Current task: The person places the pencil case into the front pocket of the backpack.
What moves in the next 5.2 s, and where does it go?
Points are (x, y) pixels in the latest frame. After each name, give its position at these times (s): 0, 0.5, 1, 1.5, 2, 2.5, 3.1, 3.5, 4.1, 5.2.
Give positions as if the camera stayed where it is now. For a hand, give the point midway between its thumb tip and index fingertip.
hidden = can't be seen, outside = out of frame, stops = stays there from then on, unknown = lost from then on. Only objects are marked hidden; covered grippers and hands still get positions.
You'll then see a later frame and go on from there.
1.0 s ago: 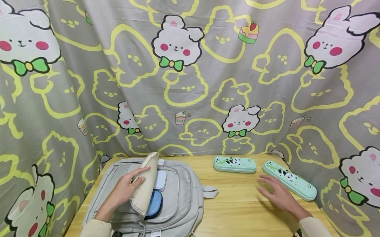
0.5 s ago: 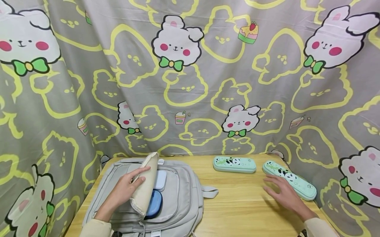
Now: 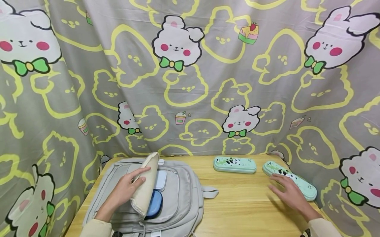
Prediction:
right hand: (271, 183) (277, 181) (285, 179) (292, 180) (294, 182) (295, 183) (294, 184) (293, 185) (293, 187) (291, 188)

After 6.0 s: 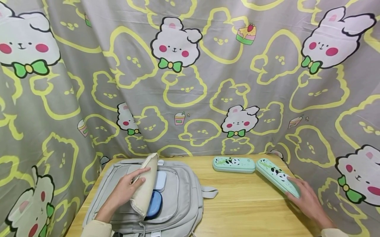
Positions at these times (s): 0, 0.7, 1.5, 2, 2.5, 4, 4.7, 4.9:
mint green panda pencil case: (279, 179) (273, 179) (264, 178) (258, 178) (252, 179) (235, 179) (226, 179) (223, 180)
right hand: (289, 187) (283, 186) (273, 184) (267, 184) (262, 184) (245, 184) (235, 184) (233, 185)

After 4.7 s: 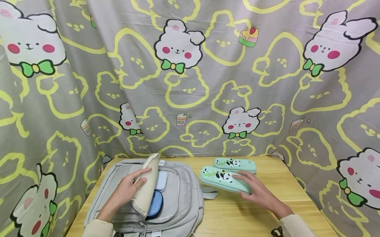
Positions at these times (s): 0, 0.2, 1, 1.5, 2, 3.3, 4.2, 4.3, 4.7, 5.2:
mint green panda pencil case: (227, 180) (224, 181) (216, 183) (210, 185) (203, 188) (188, 195) (182, 195) (182, 195) (180, 196) (178, 196)
right hand: (236, 185) (234, 186) (226, 188) (220, 189) (213, 192) (199, 198) (193, 199) (192, 199) (190, 199) (187, 200)

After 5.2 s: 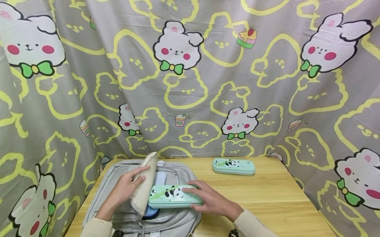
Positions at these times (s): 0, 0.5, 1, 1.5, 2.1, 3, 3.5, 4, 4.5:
mint green panda pencil case: (176, 196) (172, 196) (168, 196) (164, 195) (160, 195) stops
right hand: (186, 200) (181, 200) (176, 200) (172, 198) (166, 198) (167, 199) (174, 199) (176, 199) (175, 196)

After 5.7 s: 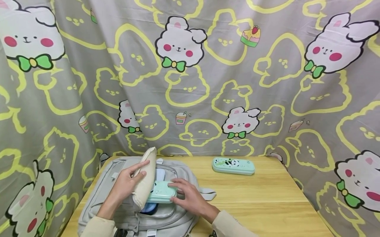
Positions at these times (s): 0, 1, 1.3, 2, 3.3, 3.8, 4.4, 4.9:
right hand: (168, 193) (157, 195) (154, 193) (152, 192) (166, 197) (178, 195) (189, 194) (197, 193)

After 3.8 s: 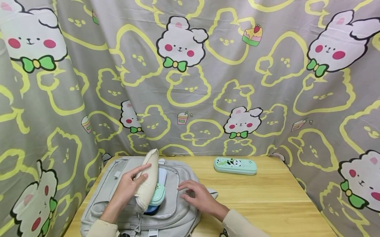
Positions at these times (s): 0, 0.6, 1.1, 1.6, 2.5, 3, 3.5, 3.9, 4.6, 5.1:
right hand: (180, 195) (190, 194) (199, 193) (205, 191) (216, 186) (221, 183) (229, 180) (233, 177) (237, 173) (240, 170)

